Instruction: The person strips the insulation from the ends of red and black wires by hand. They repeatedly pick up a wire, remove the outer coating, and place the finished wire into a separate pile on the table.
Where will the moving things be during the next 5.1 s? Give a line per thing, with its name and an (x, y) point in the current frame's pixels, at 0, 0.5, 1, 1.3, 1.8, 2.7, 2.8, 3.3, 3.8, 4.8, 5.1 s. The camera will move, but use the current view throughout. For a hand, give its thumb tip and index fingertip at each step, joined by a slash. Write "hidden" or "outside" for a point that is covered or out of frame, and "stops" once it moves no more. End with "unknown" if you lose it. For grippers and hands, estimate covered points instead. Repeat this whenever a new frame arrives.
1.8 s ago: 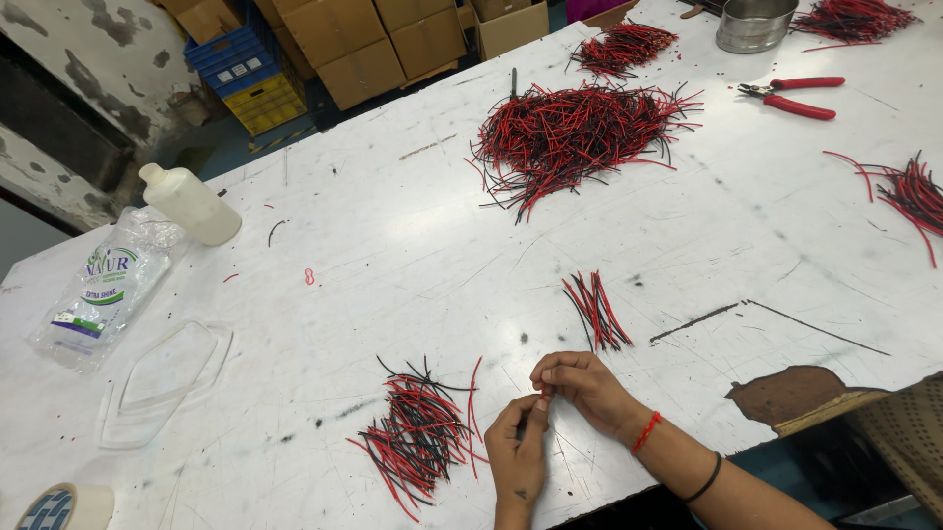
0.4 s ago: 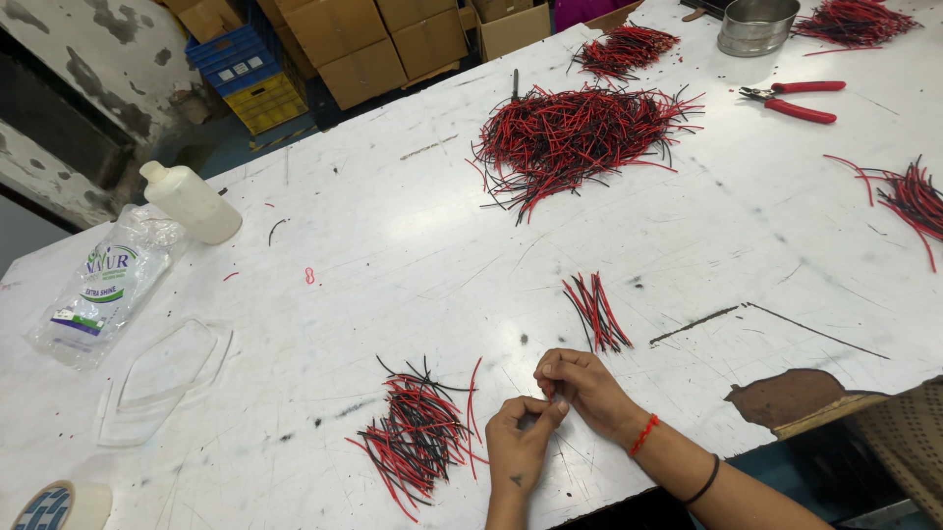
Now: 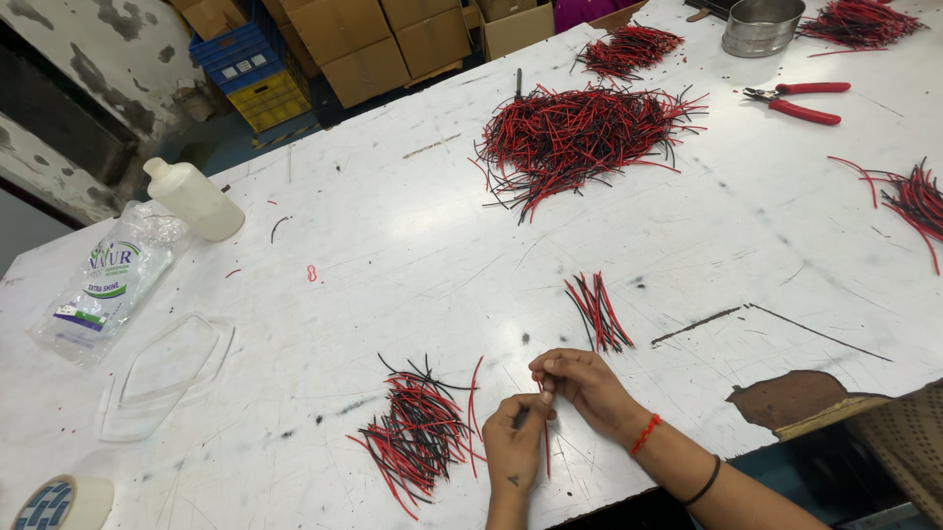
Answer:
right hand: (550, 364)/(536, 371) (544, 374)/(538, 383) (549, 377)/(552, 387) (550, 377)/(557, 386) (550, 376)/(547, 385) (554, 373)/(554, 382) (554, 375)/(551, 382) (549, 367)/(533, 373) (546, 376)/(542, 383) (549, 373)/(551, 383) (548, 375)/(552, 385)

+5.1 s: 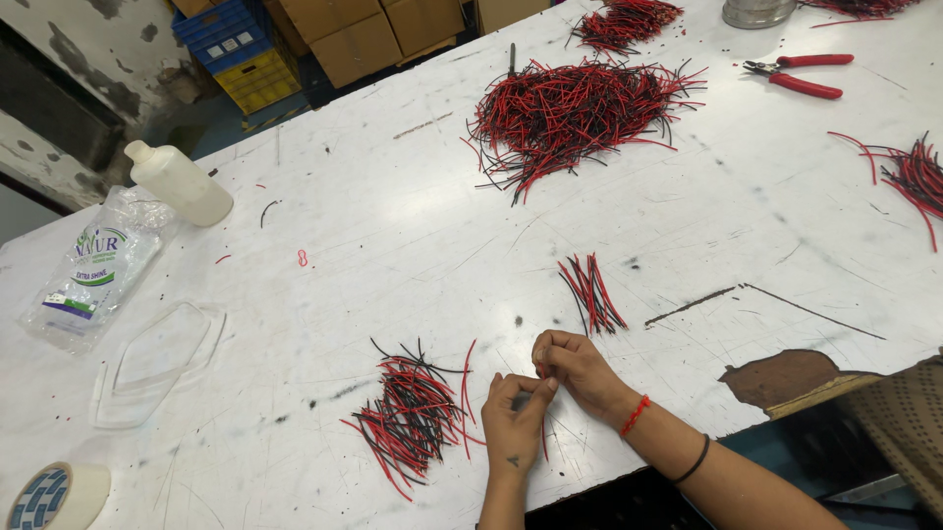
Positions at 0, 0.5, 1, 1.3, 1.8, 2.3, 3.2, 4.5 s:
short red wire: (544, 420) (542, 401) (514, 410) (520, 413) (529, 404) (514, 426) (542, 440) (549, 416)
left hand: (552, 381)/(544, 398) (552, 379)/(540, 397) (502, 385)/(501, 395) (509, 389)/(505, 390) (498, 385)/(501, 374) (494, 382)/(503, 378) (538, 395)/(545, 398) (557, 391)/(553, 400)
right hand: (540, 354)/(544, 364) (550, 341)/(540, 347) (534, 393)/(522, 381) (525, 407)/(522, 399) (535, 402)/(525, 392) (541, 375)/(533, 367) (545, 383)/(541, 387) (552, 368)/(551, 380)

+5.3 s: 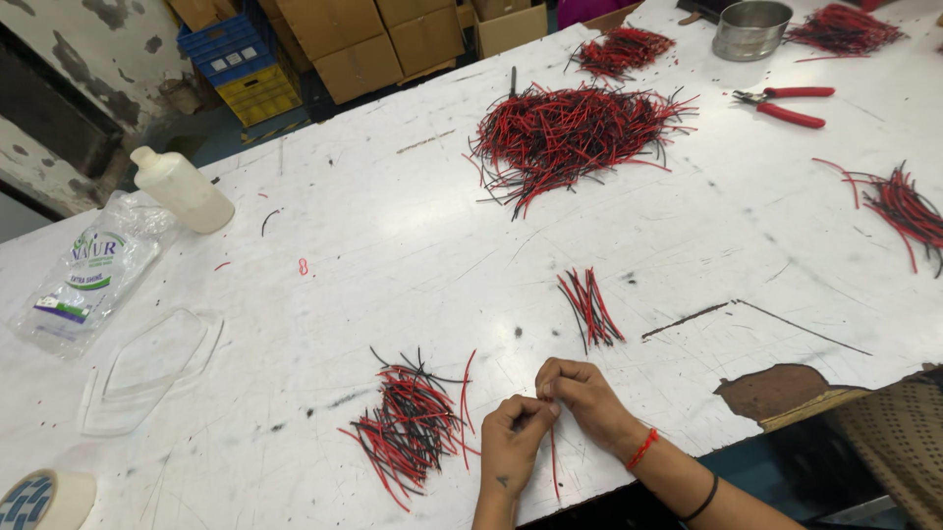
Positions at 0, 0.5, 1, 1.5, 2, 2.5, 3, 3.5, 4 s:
short red wire: (554, 453) (566, 444) (557, 446) (553, 442) (562, 442) (568, 440) (568, 445) (567, 441) (562, 439)

